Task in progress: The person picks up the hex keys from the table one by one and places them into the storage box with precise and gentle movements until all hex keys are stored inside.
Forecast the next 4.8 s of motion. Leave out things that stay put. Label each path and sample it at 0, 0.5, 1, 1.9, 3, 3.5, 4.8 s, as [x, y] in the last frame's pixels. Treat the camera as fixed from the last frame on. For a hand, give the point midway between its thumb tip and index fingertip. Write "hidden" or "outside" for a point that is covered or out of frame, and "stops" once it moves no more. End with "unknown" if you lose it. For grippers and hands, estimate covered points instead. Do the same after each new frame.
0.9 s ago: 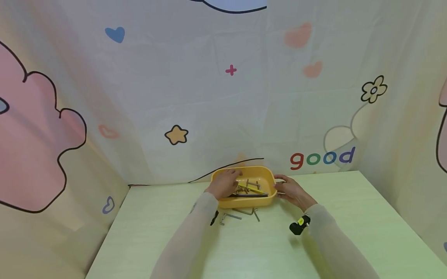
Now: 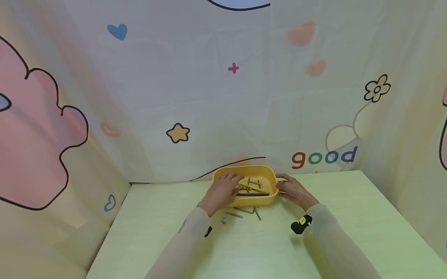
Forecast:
left hand: [243, 180] [243, 187] [241, 199] [240, 215] [236, 215] [236, 216] [237, 211]

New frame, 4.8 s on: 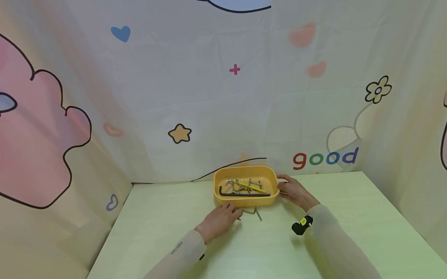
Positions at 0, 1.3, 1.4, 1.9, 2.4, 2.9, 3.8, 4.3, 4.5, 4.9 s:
left hand: [238, 211] [238, 192] [238, 190] [237, 184] [237, 179] [240, 177] [243, 177] [246, 174] stops

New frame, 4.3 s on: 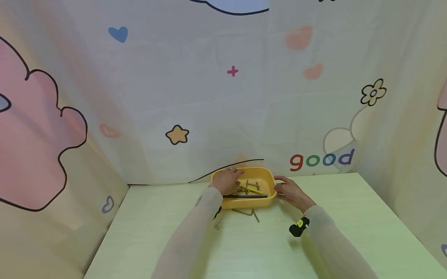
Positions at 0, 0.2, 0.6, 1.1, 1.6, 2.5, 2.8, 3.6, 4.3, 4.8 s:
silver L-shaped hex key: [244, 212] [244, 212] [244, 212] [244, 212] [244, 212] hidden hidden hidden [248, 224] [248, 224]
left hand: [244, 176] [244, 175] [245, 176] [246, 182] [248, 190] [251, 210] [254, 214] [252, 213] [248, 216] [246, 216]

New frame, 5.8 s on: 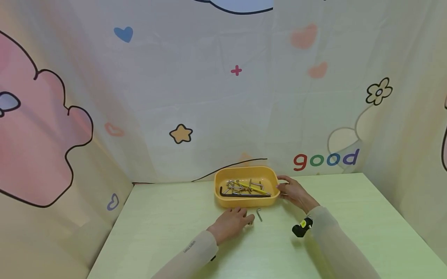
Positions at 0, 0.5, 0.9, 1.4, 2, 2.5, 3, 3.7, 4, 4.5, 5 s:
silver L-shaped hex key: [250, 221] [250, 220] [249, 216] [246, 207] [245, 199] hidden hidden hidden hidden hidden hidden
left hand: [248, 216] [248, 215] [245, 210] [243, 202] [243, 193] [239, 186] [242, 181] [243, 178] [243, 178] [246, 177] [248, 179]

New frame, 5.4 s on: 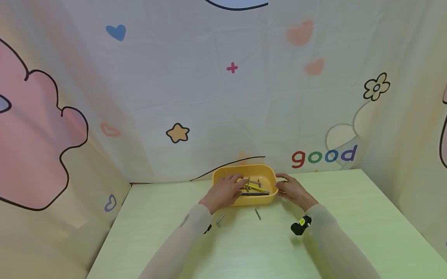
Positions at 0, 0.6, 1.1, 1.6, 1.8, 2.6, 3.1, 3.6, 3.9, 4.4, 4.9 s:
left hand: [247, 184] [251, 199] [256, 210] [258, 213] [258, 212] [256, 212] [254, 213] [249, 213] [249, 214] [247, 213] [239, 206]

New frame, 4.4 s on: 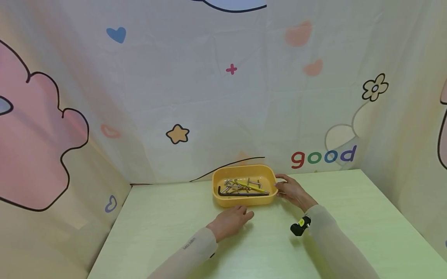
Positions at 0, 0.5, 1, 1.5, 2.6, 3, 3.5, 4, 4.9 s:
left hand: [247, 214] [239, 207] [235, 197] [235, 190] [240, 178] [242, 178] [243, 177] [245, 178] [245, 190]

